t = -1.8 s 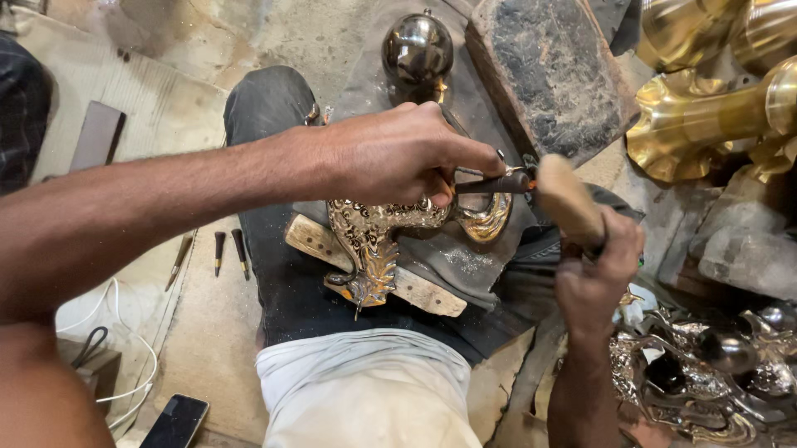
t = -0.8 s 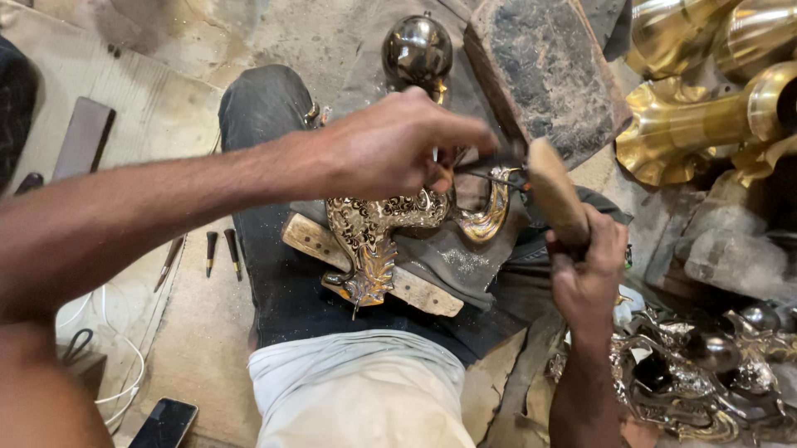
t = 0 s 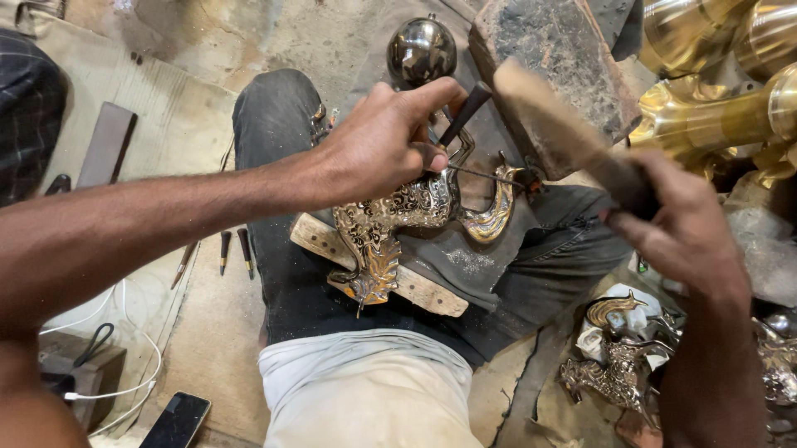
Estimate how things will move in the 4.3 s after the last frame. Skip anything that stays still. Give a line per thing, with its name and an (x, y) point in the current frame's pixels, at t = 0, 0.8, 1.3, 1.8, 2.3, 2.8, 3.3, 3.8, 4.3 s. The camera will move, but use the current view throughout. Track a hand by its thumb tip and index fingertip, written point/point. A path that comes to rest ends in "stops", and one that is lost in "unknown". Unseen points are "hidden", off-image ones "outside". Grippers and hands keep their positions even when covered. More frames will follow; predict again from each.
dark metal chisel: (462, 117) (465, 122) (466, 125) (467, 127) (470, 131) (472, 136) (472, 142) (475, 147) (479, 148)
flat wooden mallet stick: (575, 139) (607, 130) (563, 159) (559, 161) (557, 155) (563, 155) (569, 159) (568, 160) (637, 161)
left hand: (448, 157)/(462, 104) (446, 161)/(465, 113) (450, 164)/(470, 113) (443, 170)/(465, 119) (443, 173)/(468, 117) (442, 175)/(470, 120) (441, 181)/(472, 125) (437, 183)/(474, 132) (447, 185)/(483, 132)
right hand: (601, 220)/(609, 172) (599, 221)/(612, 179) (586, 245)/(593, 199) (580, 245)/(582, 195) (585, 240)/(580, 191) (608, 222)/(611, 184) (613, 218)/(619, 176) (606, 210)/(615, 176) (603, 207)/(617, 184)

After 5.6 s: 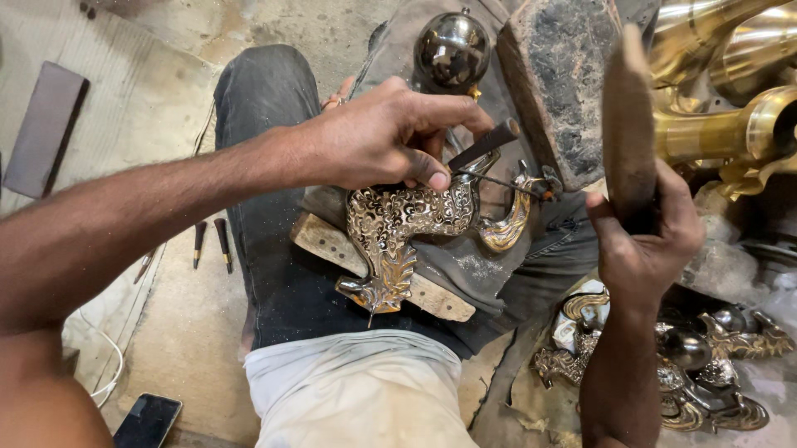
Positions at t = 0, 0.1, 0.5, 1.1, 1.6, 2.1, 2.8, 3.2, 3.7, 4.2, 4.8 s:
dark metal chisel: (482, 147) (482, 146) (482, 151) (479, 154) (494, 132) (486, 202) (468, 177) (472, 180) (460, 176) (457, 174) (449, 173)
flat wooden mallet stick: (630, 134) (658, 125) (691, 142) (570, 162) (694, 273) (670, 266) (529, 164) (592, 252) (586, 176) (559, 176) (586, 191)
left hand: (446, 187)/(489, 129) (449, 185)/(491, 129) (448, 187)/(489, 132) (445, 188)/(492, 135) (458, 167)/(506, 116) (438, 201)/(495, 187) (408, 182)/(484, 158) (408, 188)/(479, 164) (445, 198)/(477, 167) (415, 188)/(468, 153) (394, 183)/(450, 158)
right hand: (589, 198)/(639, 168) (593, 189)/(639, 176) (596, 195)/(640, 183) (595, 197)/(622, 183) (601, 238)/(678, 223) (563, 247)/(591, 253) (548, 274)/(592, 232) (544, 284)/(587, 236) (562, 284)/(621, 253) (568, 278)/(631, 220) (546, 275)/(586, 225)

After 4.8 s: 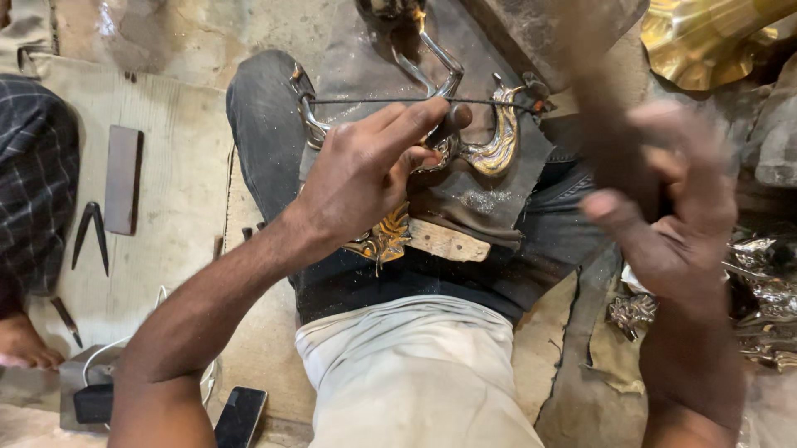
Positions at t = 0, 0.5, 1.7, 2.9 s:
flat wooden mallet stick: (604, 100) (629, 97) (508, 93) (596, 126)
left hand: (400, 150)/(442, 107) (406, 137)/(453, 94) (411, 141)/(448, 87) (405, 153)/(452, 98)
right hand: (580, 206)/(614, 139) (584, 195)/(625, 127) (575, 201)/(623, 127) (579, 233)/(622, 165)

